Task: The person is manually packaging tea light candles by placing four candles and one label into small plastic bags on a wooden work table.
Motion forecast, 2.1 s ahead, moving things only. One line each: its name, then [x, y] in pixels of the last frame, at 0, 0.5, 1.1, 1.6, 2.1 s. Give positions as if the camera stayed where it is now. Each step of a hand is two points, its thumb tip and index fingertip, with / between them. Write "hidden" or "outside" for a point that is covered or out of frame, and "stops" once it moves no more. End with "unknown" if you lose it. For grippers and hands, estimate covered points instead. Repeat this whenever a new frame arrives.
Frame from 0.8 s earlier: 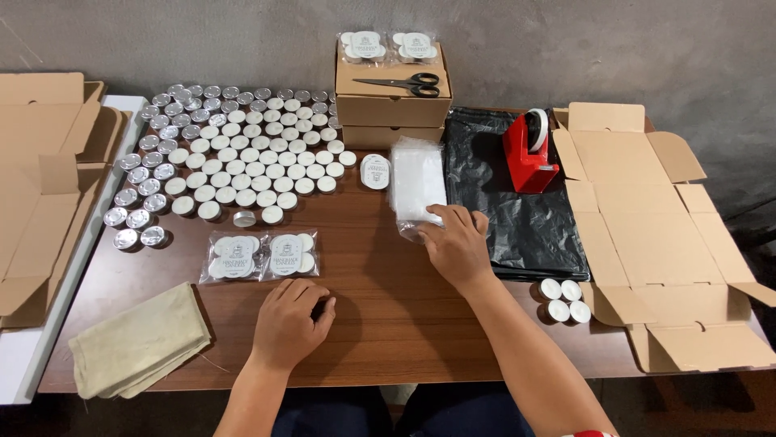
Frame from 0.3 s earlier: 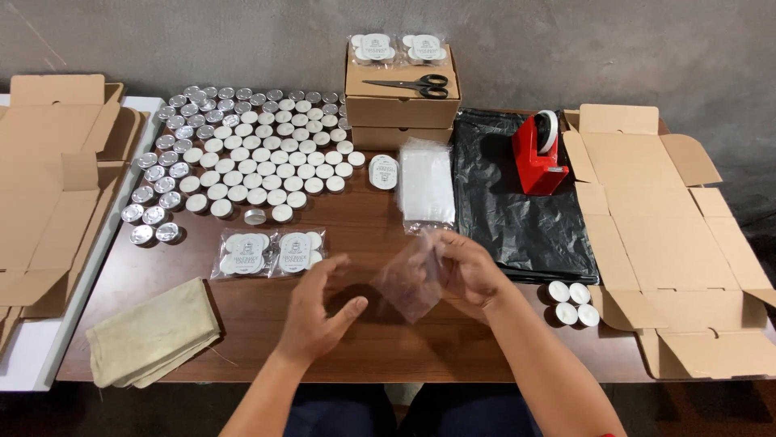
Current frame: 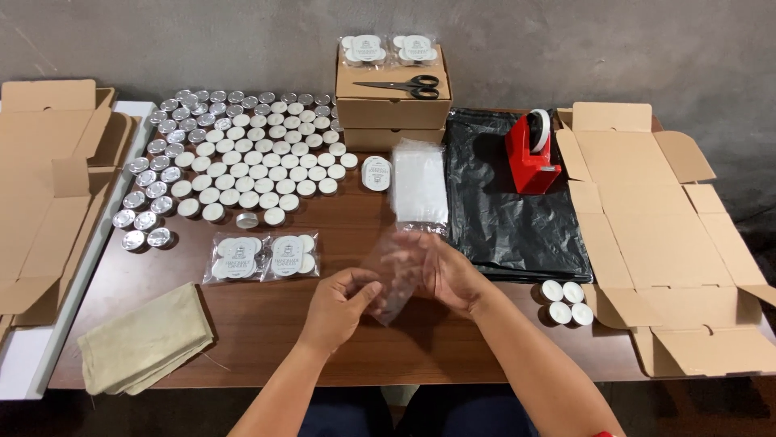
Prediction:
small clear plastic bag: [394, 282] [380, 275] [406, 310] [389, 305] [390, 305]
white tea light candle: [559, 313] [559, 313] [559, 313] [559, 311] [452, 337]
left hand: [375, 286]/[379, 278] [350, 280]/[347, 269] [407, 329]/[416, 327] [395, 329]/[393, 336] [395, 328]/[391, 331]
right hand: [434, 233]/[396, 236] [404, 252]/[407, 257] [425, 320]/[435, 332] [551, 326]/[558, 311] [444, 351]/[451, 335]

